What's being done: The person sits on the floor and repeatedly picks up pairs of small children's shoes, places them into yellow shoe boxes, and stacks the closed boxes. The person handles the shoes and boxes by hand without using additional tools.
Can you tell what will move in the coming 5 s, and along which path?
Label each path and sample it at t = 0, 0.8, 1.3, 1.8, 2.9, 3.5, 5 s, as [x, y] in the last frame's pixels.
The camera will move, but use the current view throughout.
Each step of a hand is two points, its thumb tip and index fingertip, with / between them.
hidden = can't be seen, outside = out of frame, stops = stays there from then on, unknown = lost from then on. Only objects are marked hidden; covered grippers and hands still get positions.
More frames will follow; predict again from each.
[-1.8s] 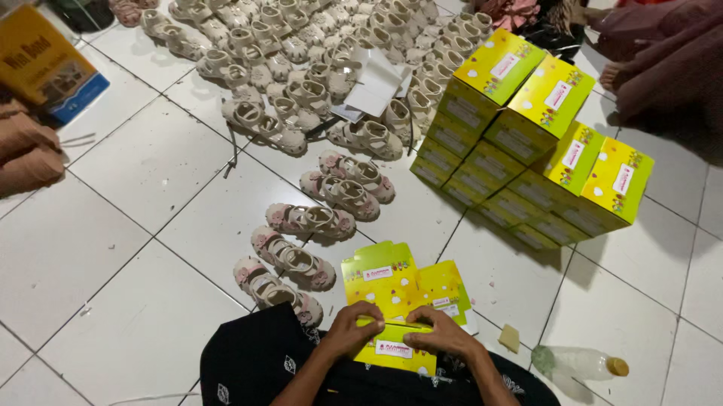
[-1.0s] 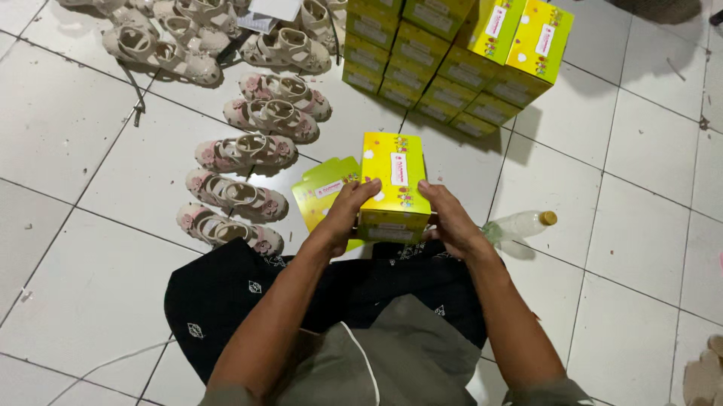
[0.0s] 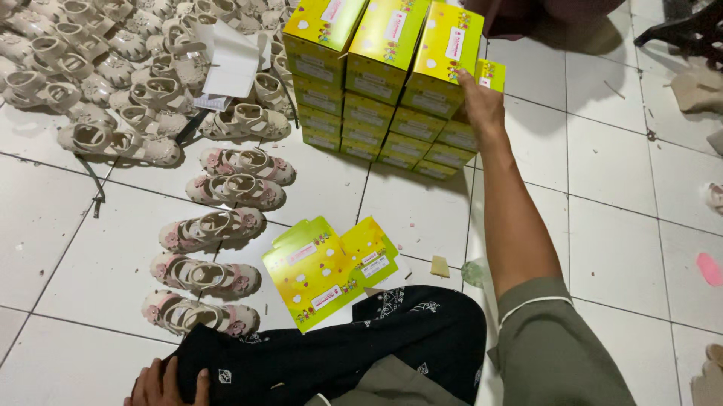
yellow-green shoe box: [443, 62] [434, 75] stops
yellow-green shoe box: [328, 268] [334, 266] [323, 252] [320, 270] [316, 272] [323, 270] [324, 268]
left hand: [206, 368]/[172, 354] [320, 303]/[306, 292] [304, 265]/[276, 234] [308, 256]/[295, 227] [289, 284]/[275, 255] [328, 266]/[291, 220] [324, 272]/[286, 243]
right hand: [460, 69]/[461, 83] [377, 271]/[395, 265] [344, 290]/[338, 257] [345, 256]/[337, 236] [349, 256]/[309, 240] [330, 256]/[311, 242] [338, 268]/[352, 225]

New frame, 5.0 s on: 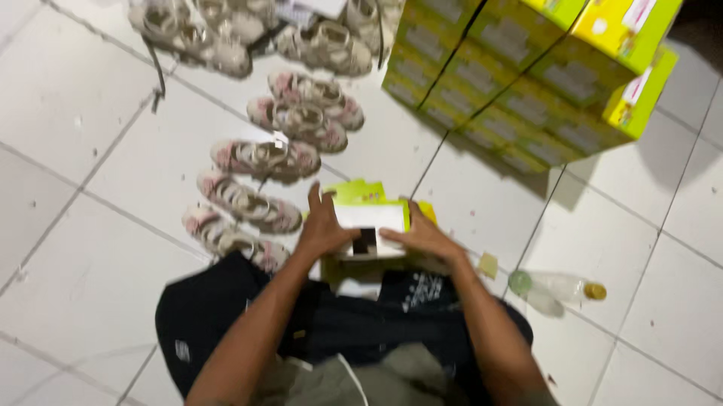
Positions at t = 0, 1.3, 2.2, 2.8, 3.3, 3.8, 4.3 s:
yellow-green shoe box: [367, 231] [371, 235] [401, 269] [397, 199] [379, 205] [383, 259] [388, 254]
left hand: [362, 233]/[330, 192] [364, 259]/[323, 195] [377, 278]/[369, 234] [324, 266]/[298, 231] [323, 285]/[310, 269] [353, 318]/[305, 229] [352, 314]/[301, 232]
right hand: [380, 235]/[404, 193] [401, 217]/[404, 213] [451, 263]/[401, 244] [403, 230]/[403, 218] [402, 236]/[400, 223] [419, 269]/[422, 262] [420, 268]/[417, 255]

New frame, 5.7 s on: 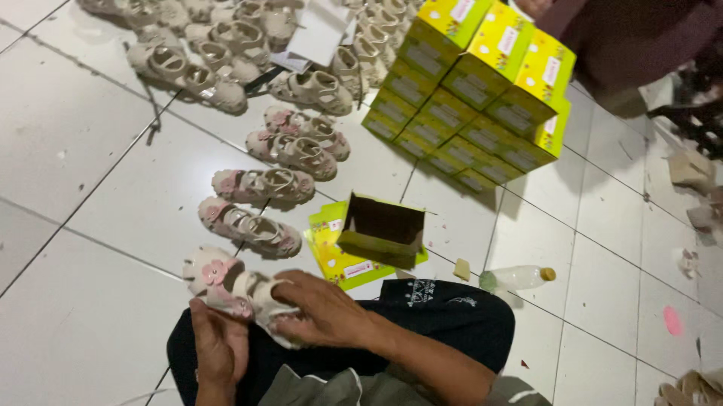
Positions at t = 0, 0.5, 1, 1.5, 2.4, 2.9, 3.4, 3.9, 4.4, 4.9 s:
yellow-green shoe box: [382, 231] [382, 231] [382, 231] [382, 231] [368, 248] [368, 246] [371, 253] [366, 255] [366, 250] [374, 238]
white child's sandal with pink flower: [220, 282] [304, 267] [336, 298] [336, 301] [343, 293] [347, 293] [347, 300] [350, 297] [345, 297] [352, 294]
white child's sandal with pink flower: [277, 310] [370, 321] [378, 297] [376, 315] [363, 244] [350, 246] [349, 250] [346, 247] [353, 241] [361, 239]
left hand: [194, 299]/[223, 274] [270, 264]/[322, 253] [306, 283]/[346, 274] [308, 289]/[342, 282] [357, 289]/[338, 260] [360, 290]/[342, 262] [361, 297]/[345, 270] [364, 292]/[338, 271] [361, 289]/[339, 267] [364, 288]/[346, 265]
right hand: [281, 330]/[280, 299] [396, 346]/[407, 271] [395, 273]/[389, 261] [389, 314]/[383, 290] [379, 245]/[381, 234] [365, 248]/[373, 244] [352, 260]/[360, 238] [363, 259]/[364, 251] [374, 259]/[376, 252] [388, 271]/[389, 256]

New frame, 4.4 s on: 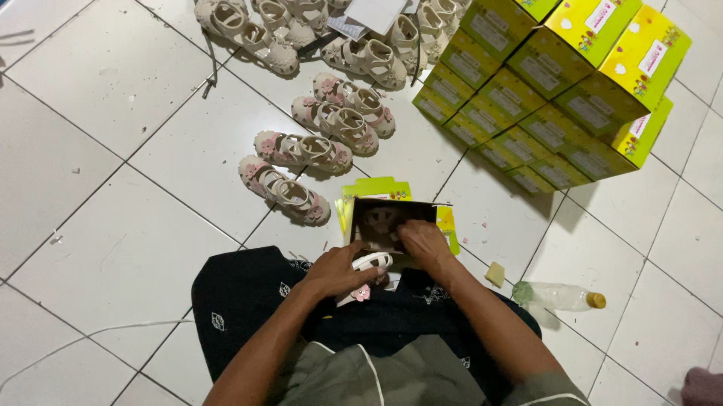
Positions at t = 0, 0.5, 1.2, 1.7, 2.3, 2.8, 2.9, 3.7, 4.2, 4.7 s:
yellow-green shoe box: [390, 233] [395, 222] [395, 222] [395, 222] [392, 211] [388, 216] [390, 216] [394, 216] [388, 214] [374, 251]
white child's sandal with pink flower: [365, 276] [372, 275] [363, 262] [368, 276] [414, 255] [380, 214] [382, 214] [380, 219] [382, 213] [375, 238]
white child's sandal with pink flower: [384, 223] [390, 222] [378, 216] [386, 201] [386, 201] [386, 201] [386, 201] [386, 201] [386, 201] [372, 265]
left hand: [381, 272]/[365, 246] [384, 272]/[371, 246] [376, 261]/[354, 221] [382, 278]/[367, 239] [354, 206]/[320, 188] [358, 217]/[343, 202] [358, 218]/[343, 202] [361, 225]/[345, 206] [358, 217]/[342, 202] [359, 227]/[364, 217]
right hand: [403, 245]/[406, 238] [413, 259]/[417, 245] [385, 218]/[389, 213] [410, 250]/[402, 252] [433, 285]/[445, 266] [397, 228]/[398, 207] [403, 225]/[403, 205] [396, 227]/[398, 209] [409, 192]/[406, 175] [450, 242]/[440, 236]

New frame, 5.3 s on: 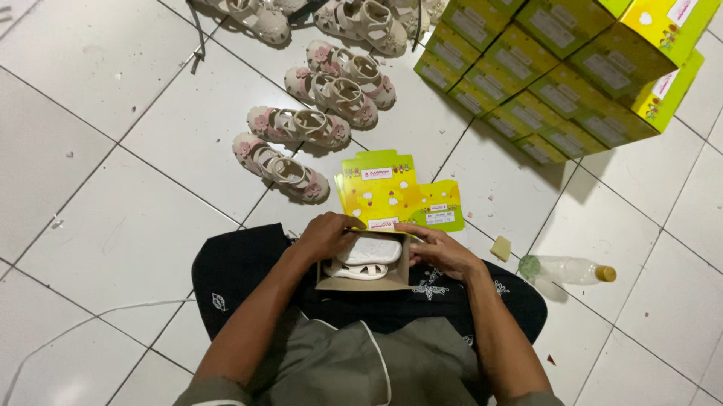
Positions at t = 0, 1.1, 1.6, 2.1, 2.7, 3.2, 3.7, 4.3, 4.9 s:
yellow-green shoe box: [365, 259] [365, 260] [365, 266] [366, 266] [364, 257] [372, 260] [374, 250] [375, 243] [373, 241]
left hand: [356, 237]/[363, 228] [335, 256]/[342, 218] [338, 257]/[347, 229] [349, 243]/[348, 236] [344, 229]/[348, 236] [357, 254]/[361, 246] [365, 243]/[367, 236] [367, 237]/[366, 234] [347, 231]/[339, 212]
right hand: [406, 245]/[394, 228] [399, 250]/[394, 232] [398, 250]/[394, 241] [406, 249]/[411, 239] [388, 265]/[390, 243] [386, 260]/[382, 250] [380, 245]/[377, 235] [376, 238]/[377, 230] [388, 245]/[393, 220]

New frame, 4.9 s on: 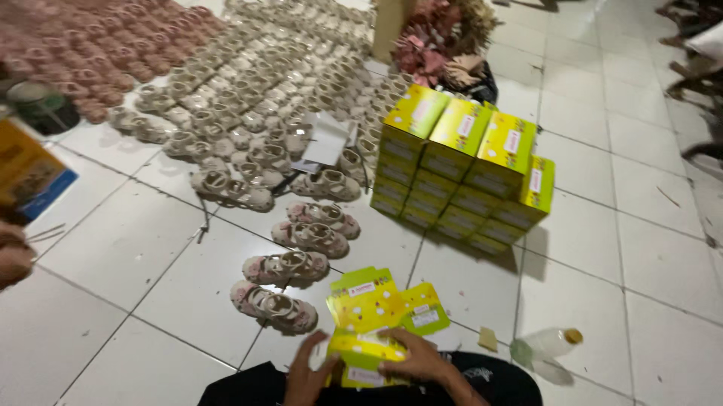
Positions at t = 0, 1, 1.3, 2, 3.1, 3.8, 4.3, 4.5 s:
yellow-green shoe box: [367, 359] [600, 204] [551, 172] stops
yellow-green shoe box: [382, 307] [382, 307] [382, 307] [382, 307] [383, 311] [375, 296] [362, 318] [372, 318]
left hand: [342, 356]/[333, 338] [246, 375]/[218, 350] unknown
right hand: [384, 362]/[385, 335] [615, 233]/[605, 220] [568, 184]/[557, 188] [589, 205]/[575, 203] [395, 341]/[382, 310] [388, 317]/[386, 290] [370, 310]/[367, 278] [398, 301]/[386, 284]

